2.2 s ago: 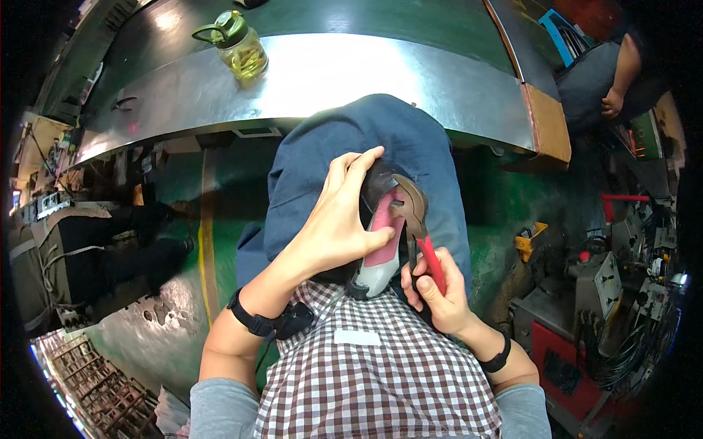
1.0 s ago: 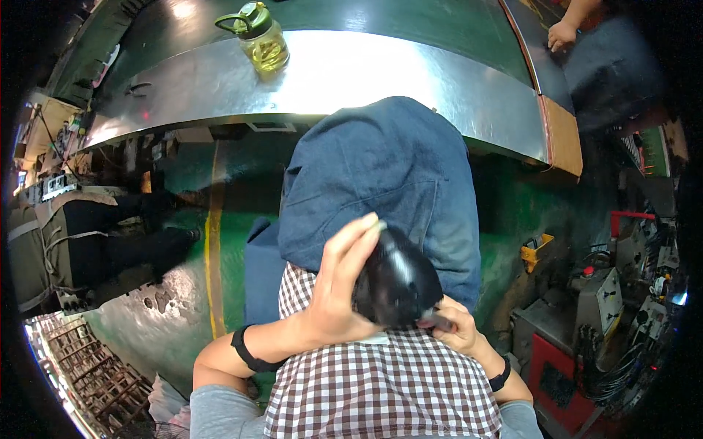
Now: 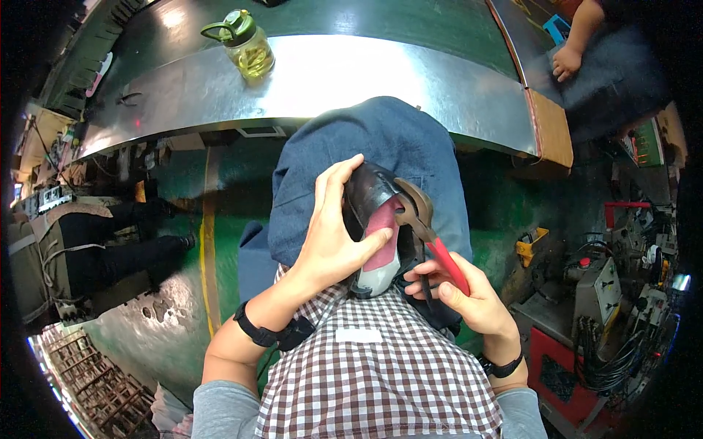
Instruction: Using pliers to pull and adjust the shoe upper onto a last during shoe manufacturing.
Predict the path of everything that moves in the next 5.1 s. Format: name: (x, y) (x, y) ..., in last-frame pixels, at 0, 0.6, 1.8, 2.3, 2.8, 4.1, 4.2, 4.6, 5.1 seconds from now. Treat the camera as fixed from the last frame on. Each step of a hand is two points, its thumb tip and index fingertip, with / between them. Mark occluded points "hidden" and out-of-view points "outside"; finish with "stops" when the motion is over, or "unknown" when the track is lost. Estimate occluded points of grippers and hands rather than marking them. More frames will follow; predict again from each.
red-handled lasting pliers: (428, 236) (433, 209) (394, 166) (409, 169) (413, 206) (428, 218) (465, 203) (566, 149) (576, 121)
black shoe on last with pink and white insole: (376, 230) (372, 302) (352, 225) (369, 214) (368, 222) (385, 246) (409, 239) (531, 145) (553, 129)
left hand: (385, 233)/(358, 157) (354, 337)/(373, 254) (339, 231)/(337, 180) (363, 225)/(357, 203) (359, 275)/(339, 225) (349, 284)/(352, 235) (377, 272)/(376, 217) (350, 213)/(346, 166) (359, 83)/(345, 52)
right hand: (439, 285)/(419, 259) (428, 287)/(415, 239) (374, 211)/(373, 190) (380, 229)/(393, 192) (393, 264)/(410, 218) (412, 267)/(422, 259) (439, 249)/(448, 241) (548, 155)/(550, 154) (568, 122)/(569, 134)

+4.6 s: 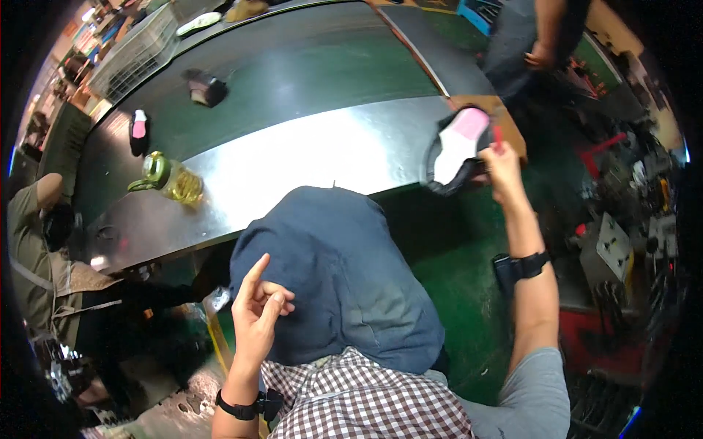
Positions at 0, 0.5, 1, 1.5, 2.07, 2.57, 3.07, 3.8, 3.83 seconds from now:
red-handled lasting pliers: (498, 132) (508, 93) (486, 209) (466, 220) (443, 216) (374, 294) (356, 304) (343, 283) (343, 283)
black shoe on last with pink and white insole: (458, 149) (488, 116) (480, 114) (480, 114) (480, 114) (480, 114) hidden hidden hidden
black shoe on last with pink and white insole: (205, 88) (205, 88) (205, 88) (232, 92) (307, 310) (319, 311) (316, 312) (313, 306) (313, 306)
left hand: (281, 291)/(268, 253) (269, 171)/(251, 148) (229, 73)/(189, 92) (223, 87)/(228, 93) (284, 272)/(287, 239) (299, 273)/(303, 245) (293, 263)/(300, 242) (321, 265)/(297, 231) (324, 270)/(297, 229)
right hand: (481, 150)/(484, 147) (500, 100)/(508, 110) (479, 228)/(489, 212) (448, 240)/(453, 231) (428, 258)/(420, 240) (392, 341)/(372, 320) (380, 349)/(354, 320) (362, 320)/(348, 304) (360, 317)/(350, 308)

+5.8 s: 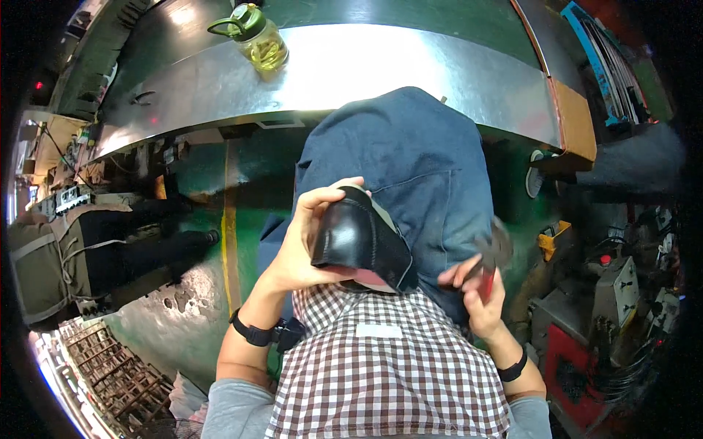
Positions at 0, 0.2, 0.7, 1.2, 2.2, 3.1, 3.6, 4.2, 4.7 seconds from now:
red-handled lasting pliers: (490, 267) (439, 225) (408, 202) (371, 195) (330, 237) (412, 166) (395, 165) (431, 197) (448, 241)
black shoe on last with pink and white insole: (362, 241) (363, 272) (358, 254) (343, 271) (328, 304) (363, 238) (370, 230) (378, 233) (392, 230)
left hand: (363, 283)/(346, 194) (337, 311)/(346, 223) (343, 329)/(339, 196) (342, 274)/(330, 227) (327, 308)/(319, 267) (302, 169)/(329, 159) (366, 253)/(330, 176) (351, 205)/(349, 163) (373, 203)/(380, 157)
right hand: (460, 297)/(462, 285) (424, 270)/(423, 251) (378, 287)/(400, 237) (353, 285)/(369, 225) (337, 319)/(350, 253) (389, 226)/(396, 195) (397, 217)/(398, 191) (433, 254)/(435, 220) (471, 296)/(454, 271)

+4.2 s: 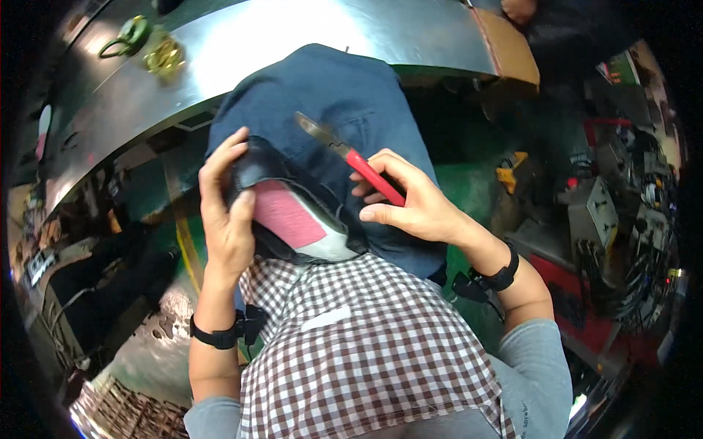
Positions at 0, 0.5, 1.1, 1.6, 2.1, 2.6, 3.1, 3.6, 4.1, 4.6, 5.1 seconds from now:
red-handled lasting pliers: (349, 155) (371, 200) (355, 189) (392, 173) (404, 161) (402, 164) (403, 164) (416, 184) (401, 238) (337, 190) (336, 151)
black shoe on last with pink and white insole: (291, 209) (304, 202) (315, 196) (332, 187) (334, 179) (325, 178) (317, 188) (329, 189) (278, 223) (303, 288) (304, 191)
left hand: (252, 187)/(243, 143) (277, 178)/(273, 127) (316, 195)/(260, 116) (346, 184)/(271, 122) (346, 184)/(271, 116) (348, 195)/(263, 126) (312, 169)/(300, 131) (354, 245)/(294, 138) (307, 253)/(225, 155) (310, 325)/(267, 211) (303, 228)/(256, 154)
right hand: (366, 216)/(361, 179) (413, 257)/(386, 232) (403, 246)/(372, 210) (417, 220)/(407, 198) (403, 189)/(408, 173) (407, 199)/(406, 180) (404, 200)/(408, 187) (394, 206)/(404, 189) (421, 270)/(414, 252) (344, 261)/(346, 212) (325, 247)/(348, 176)

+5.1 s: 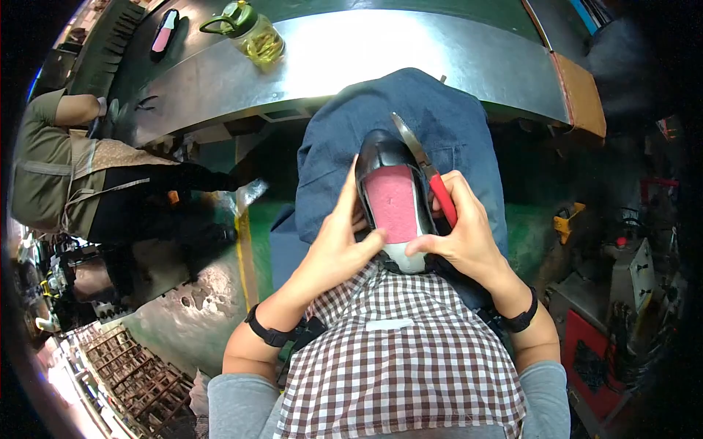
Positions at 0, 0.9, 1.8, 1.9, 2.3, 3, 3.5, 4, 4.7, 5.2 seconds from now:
red-handled lasting pliers: (428, 171) (435, 198) (432, 198) (430, 197) (428, 197) (430, 181) (429, 175) (426, 182) (424, 181) (595, 132)
black shoe on last with pink and white insole: (392, 202) (392, 208) (387, 208) (385, 208) (384, 207) (384, 193) (381, 185) (379, 192) (383, 197) (550, 127)
left hand: (383, 235)/(352, 158) (384, 260)/(364, 210) (374, 259)/(372, 252) (372, 258)/(371, 252) (370, 258)/(371, 251) (374, 255)/(374, 244) (369, 259)/(385, 240) (365, 260)/(370, 252) (357, 261)/(371, 252) (386, 184)/(383, 143)
right hand: (402, 256)/(433, 196) (431, 243)/(445, 222) (429, 241)/(442, 222) (429, 241)/(442, 223) (429, 240)/(443, 221) (430, 228)/(445, 208) (430, 222)/(445, 201) (428, 231)/(442, 208) (432, 226)/(439, 205) (577, 143)/(584, 138)

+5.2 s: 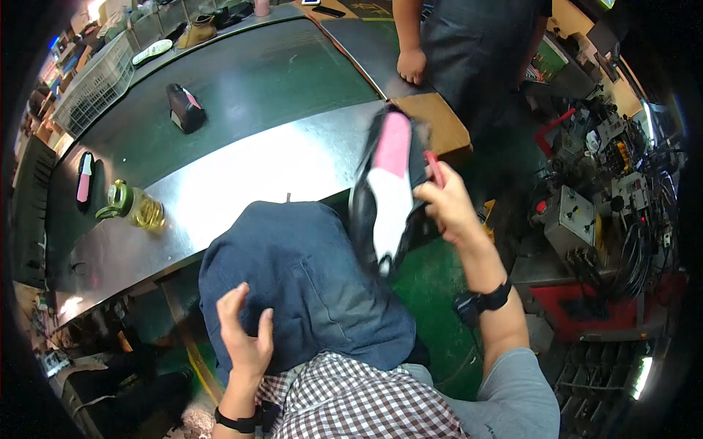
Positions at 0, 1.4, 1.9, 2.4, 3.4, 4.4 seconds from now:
red-handled lasting pliers: (433, 165) (368, 209) (378, 196) (340, 244) (323, 298) (312, 270)
black shoe on last with pink and white insole: (388, 189) (401, 101) hidden hidden hidden hidden
black shoe on last with pink and white insole: (186, 108) (194, 97) (214, 139) (280, 321) (282, 325) (274, 329)
left hand: (264, 313)/(242, 287) (203, 104)/(174, 117) (171, 183)/(192, 176) (275, 292)/(268, 255) (301, 355)/(268, 320) (273, 327)/(250, 293)
right hand: (416, 189)/(425, 177) (353, 231)/(354, 216) (365, 211)/(365, 208) (324, 285)/(338, 274) (322, 341)/(338, 319) (309, 321)/(322, 292)

